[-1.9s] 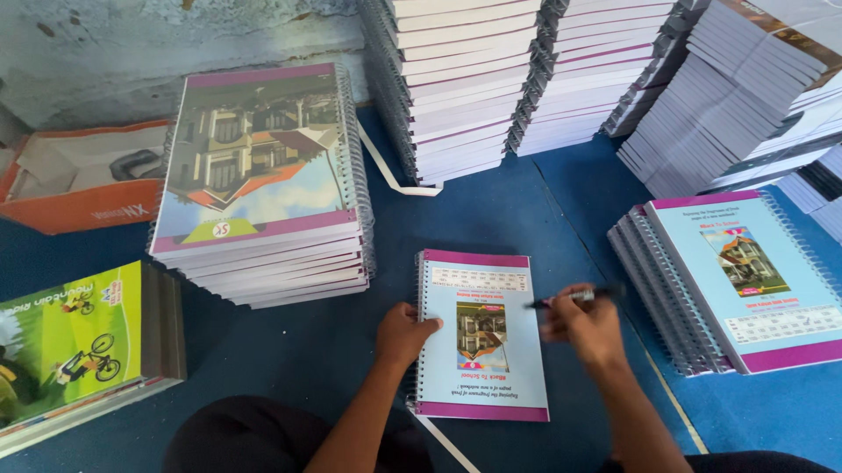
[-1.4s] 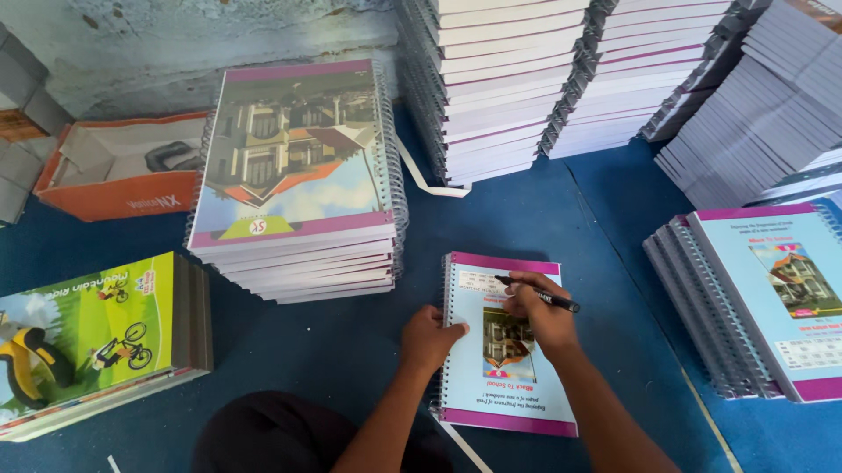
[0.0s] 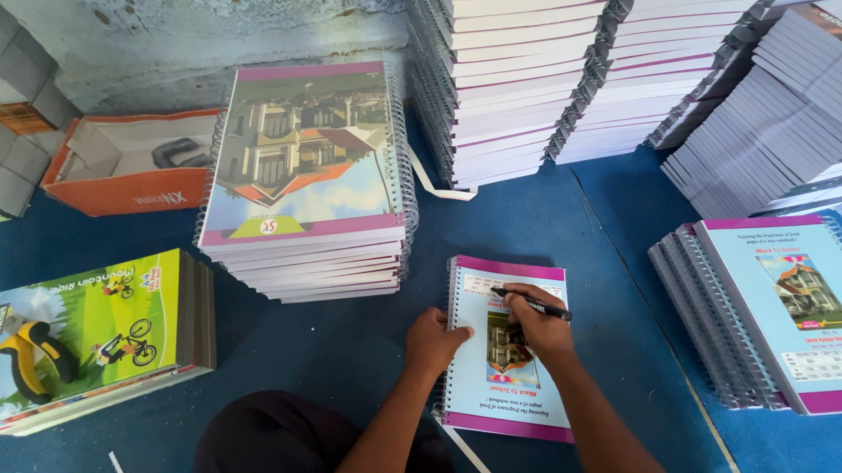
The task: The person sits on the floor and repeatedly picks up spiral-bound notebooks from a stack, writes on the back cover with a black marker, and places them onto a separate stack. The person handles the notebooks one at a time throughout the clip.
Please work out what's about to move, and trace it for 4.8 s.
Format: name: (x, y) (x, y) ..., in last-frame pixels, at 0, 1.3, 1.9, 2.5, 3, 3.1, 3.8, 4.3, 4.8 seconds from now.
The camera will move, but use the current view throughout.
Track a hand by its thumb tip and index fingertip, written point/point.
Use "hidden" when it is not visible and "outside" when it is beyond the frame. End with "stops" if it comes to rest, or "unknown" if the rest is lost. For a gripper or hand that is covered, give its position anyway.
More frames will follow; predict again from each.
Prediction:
black marker: (533, 304) (610, 343) (627, 353) stops
spiral notebook with purple bands: (510, 347) (516, 343) (518, 342) (594, 305) (767, 283) (800, 290) outside (830, 305) (835, 305)
left hand: (472, 331)/(454, 323) (476, 334)/(461, 315) (480, 335)/(470, 306) (547, 306)/(527, 276) (704, 284)/(673, 258) (728, 291)/(703, 268) (780, 310)/(750, 294) (770, 308)/(737, 290) (764, 306)/(754, 296)
right hand: (511, 298)/(505, 289) (589, 332)/(611, 347) (597, 320)/(615, 334) (657, 307)/(642, 301) outside outside outside outside outside

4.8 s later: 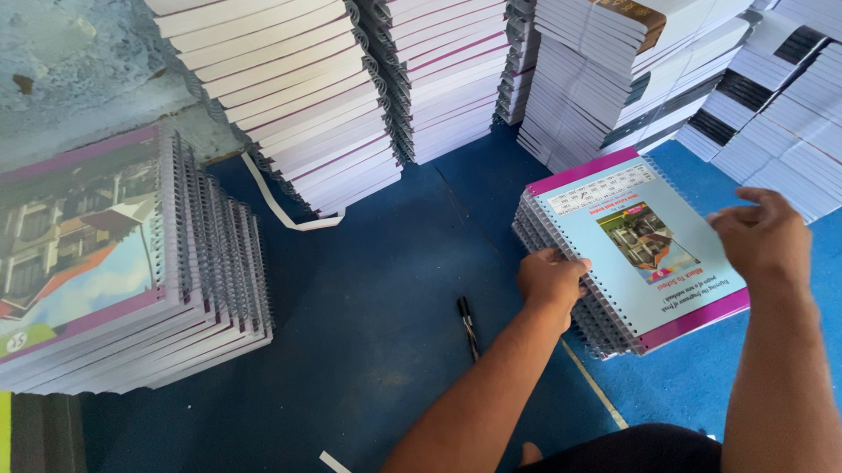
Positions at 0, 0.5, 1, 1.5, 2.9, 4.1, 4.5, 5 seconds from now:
spiral notebook with purple bands: (72, 242) (72, 242) (72, 242) (72, 242) (72, 242) (202, 274) (303, 300) (385, 361)
left hand: (589, 261)/(584, 253) (592, 262)/(560, 251) (561, 265)/(542, 259) (411, 320)/(422, 325) (263, 352)/(276, 350) (249, 346)/(275, 344) (218, 350)/(262, 326) (289, 354)/(305, 326)
right hand: (716, 220)/(744, 197) (694, 232)/(716, 224) (658, 202)/(671, 186) (495, 266)/(495, 250) (138, 245)/(176, 267) (238, 273)/(256, 267) (337, 303)/(359, 265) (440, 355)/(444, 316)

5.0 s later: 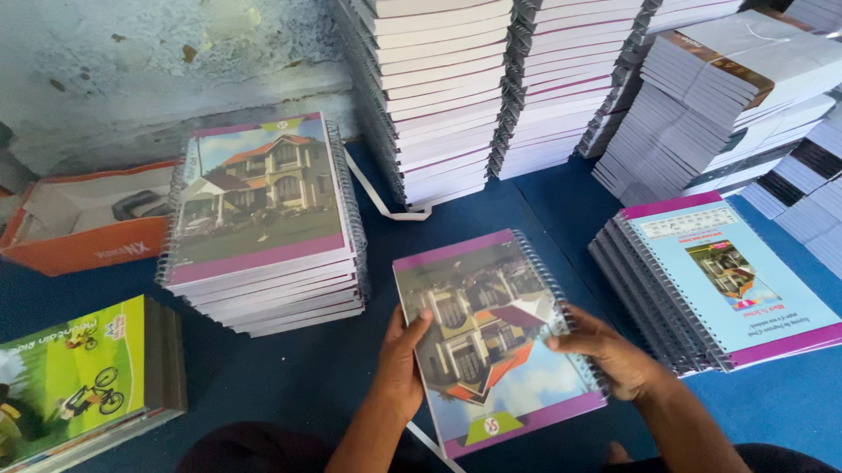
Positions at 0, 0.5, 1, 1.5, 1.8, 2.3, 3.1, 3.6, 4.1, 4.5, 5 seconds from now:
black marker: (551, 342) (551, 342) (551, 342) (551, 342) (551, 342) (551, 342) (551, 342) (551, 342) (551, 342) (544, 341) (560, 357)
spiral notebook with purple bands: (495, 339) (492, 353) (492, 353) (483, 307) (500, 302) (513, 351) (484, 338) (472, 339) stops
left hand: (428, 313)/(424, 296) (436, 325)/(432, 311) (437, 324)/(434, 310) (442, 325)/(437, 299) (445, 330)/(445, 303) (461, 360)/(470, 339) (412, 340)/(428, 328) (434, 330)/(431, 324) (430, 337)/(427, 335) (435, 351)/(426, 334) (436, 349)/(426, 332)
right hand: (551, 340)/(543, 311) (545, 330)/(528, 337) (532, 343)/(531, 320) (542, 340)/(537, 304) (555, 322)/(546, 330) (555, 330)/(515, 347) (532, 328)/(536, 288) (517, 330)/(536, 298) (542, 327)/(554, 316) (541, 357)/(557, 362) (542, 353)/(540, 360)

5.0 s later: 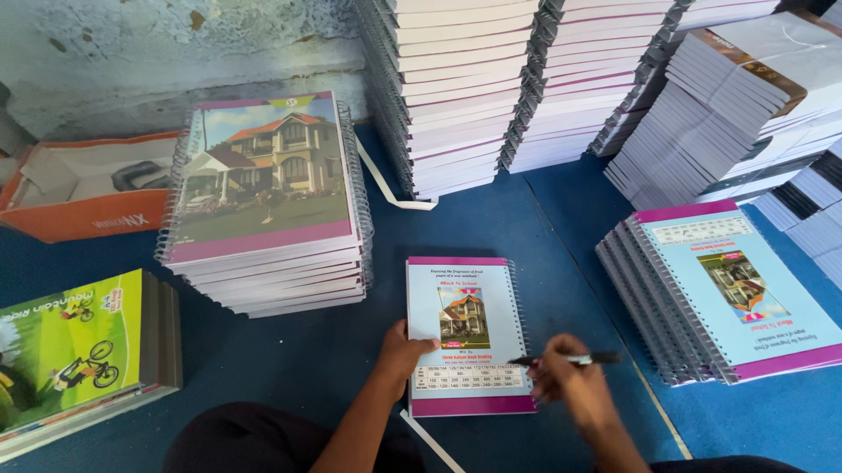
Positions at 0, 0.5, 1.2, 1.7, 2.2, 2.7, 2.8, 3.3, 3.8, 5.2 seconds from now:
black marker: (566, 359) (539, 375) (531, 378) (527, 381) (550, 356) (570, 325) (568, 329) (554, 342) (560, 339) (560, 339)
spiral notebook with purple bands: (468, 336) (469, 336) (468, 336) (468, 336) (468, 337) (467, 336) (468, 336) (469, 336) (468, 338) (507, 311)
left hand: (437, 343)/(427, 325) (438, 343)/(427, 325) (437, 343)/(427, 324) (438, 343)/(428, 325) (437, 344)/(428, 326) (436, 342)/(428, 325) (437, 343)/(428, 325) (437, 343)/(428, 326) (434, 344)/(420, 334) (469, 322)/(449, 301)
right hand: (546, 352)/(544, 359) (522, 365)/(512, 366) (505, 378)/(502, 371) (504, 380)/(497, 373) (525, 346)/(524, 377) (557, 331)/(578, 363) (556, 337)/(576, 367) (549, 351)/(572, 364) (520, 342)/(539, 339) (551, 315)/(553, 301)

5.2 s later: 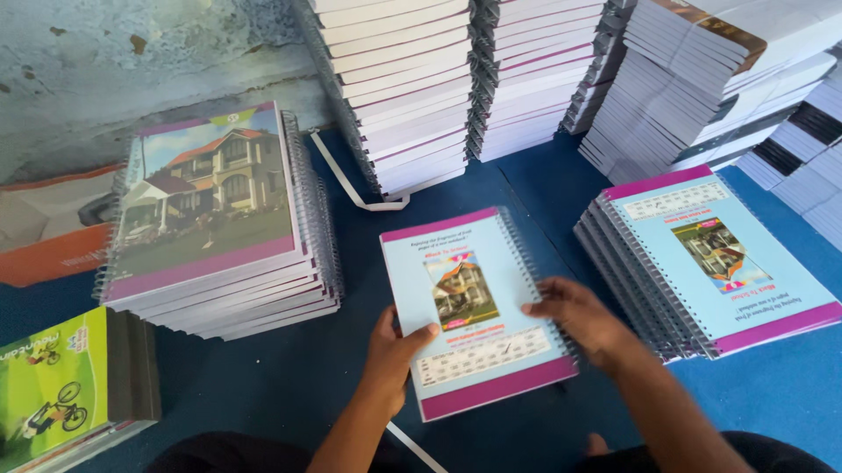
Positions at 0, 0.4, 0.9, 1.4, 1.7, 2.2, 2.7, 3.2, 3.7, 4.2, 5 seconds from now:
black marker: (540, 331) (540, 331) (540, 331) (540, 331) (540, 331) (540, 331) (540, 331) (540, 331) (540, 331) (540, 331) (578, 324)
spiral notebook with purple bands: (474, 310) (578, 256) (726, 224) (732, 244) (725, 251) stops
left hand: (437, 326)/(420, 306) (518, 269)/(521, 263) (682, 245)/(677, 240) (699, 262)/(695, 257) (693, 263)/(690, 259) (690, 263)/(685, 265) (695, 275)/(669, 252) (634, 289)/(612, 269) (476, 317)/(468, 305) (411, 345)/(407, 336) (410, 346)/(408, 340)
right hand: (522, 310)/(527, 294) (648, 247)/(649, 233) (821, 223)/(839, 203) (811, 238)/(823, 225) (797, 246)/(812, 230) (792, 250)/(813, 232) (782, 255)/(813, 234) (790, 215)/(821, 181) (640, 241)/(611, 228) (549, 324)/(549, 316) (577, 332)/(591, 335)

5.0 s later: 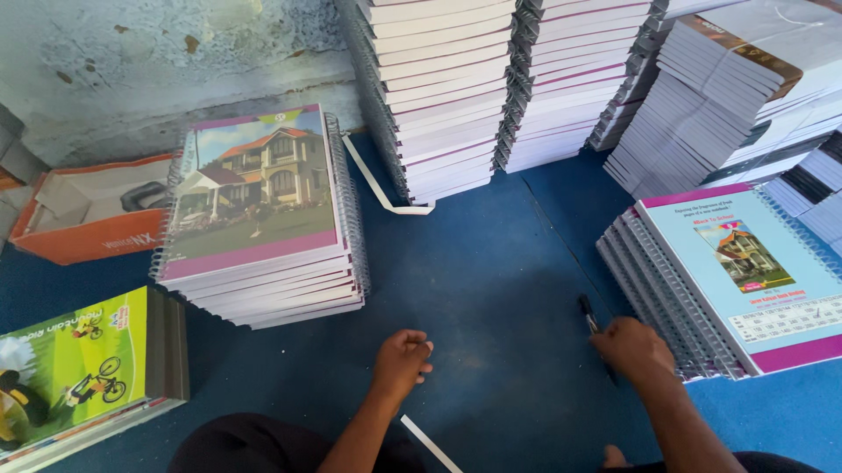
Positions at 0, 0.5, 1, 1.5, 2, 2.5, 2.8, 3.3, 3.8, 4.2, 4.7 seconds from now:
spiral notebook with purple bands: (250, 191) (250, 191) (250, 191) (250, 191) (254, 187) (256, 190) (261, 223) (281, 276) (312, 280) (414, 269) (462, 293)
left hand: (430, 344)/(427, 338) (419, 329)/(416, 318) (220, 286)/(223, 271) (157, 260)/(164, 258) (135, 235)/(153, 244) (175, 245)/(183, 248) (177, 300)/(185, 303) (185, 321)/(209, 325) (230, 341)/(245, 306) (350, 317)/(346, 279) (430, 312)/(423, 279)
right hand: (595, 342)/(609, 346) (595, 335)/(610, 334) (558, 329)/(565, 317) (439, 314)/(437, 288) (341, 287)/(331, 234) (335, 284)/(339, 240) (338, 255)/(345, 257) (350, 307)/(330, 293) (375, 313)/(369, 287) (487, 315)/(473, 288) (511, 335)/(495, 334)

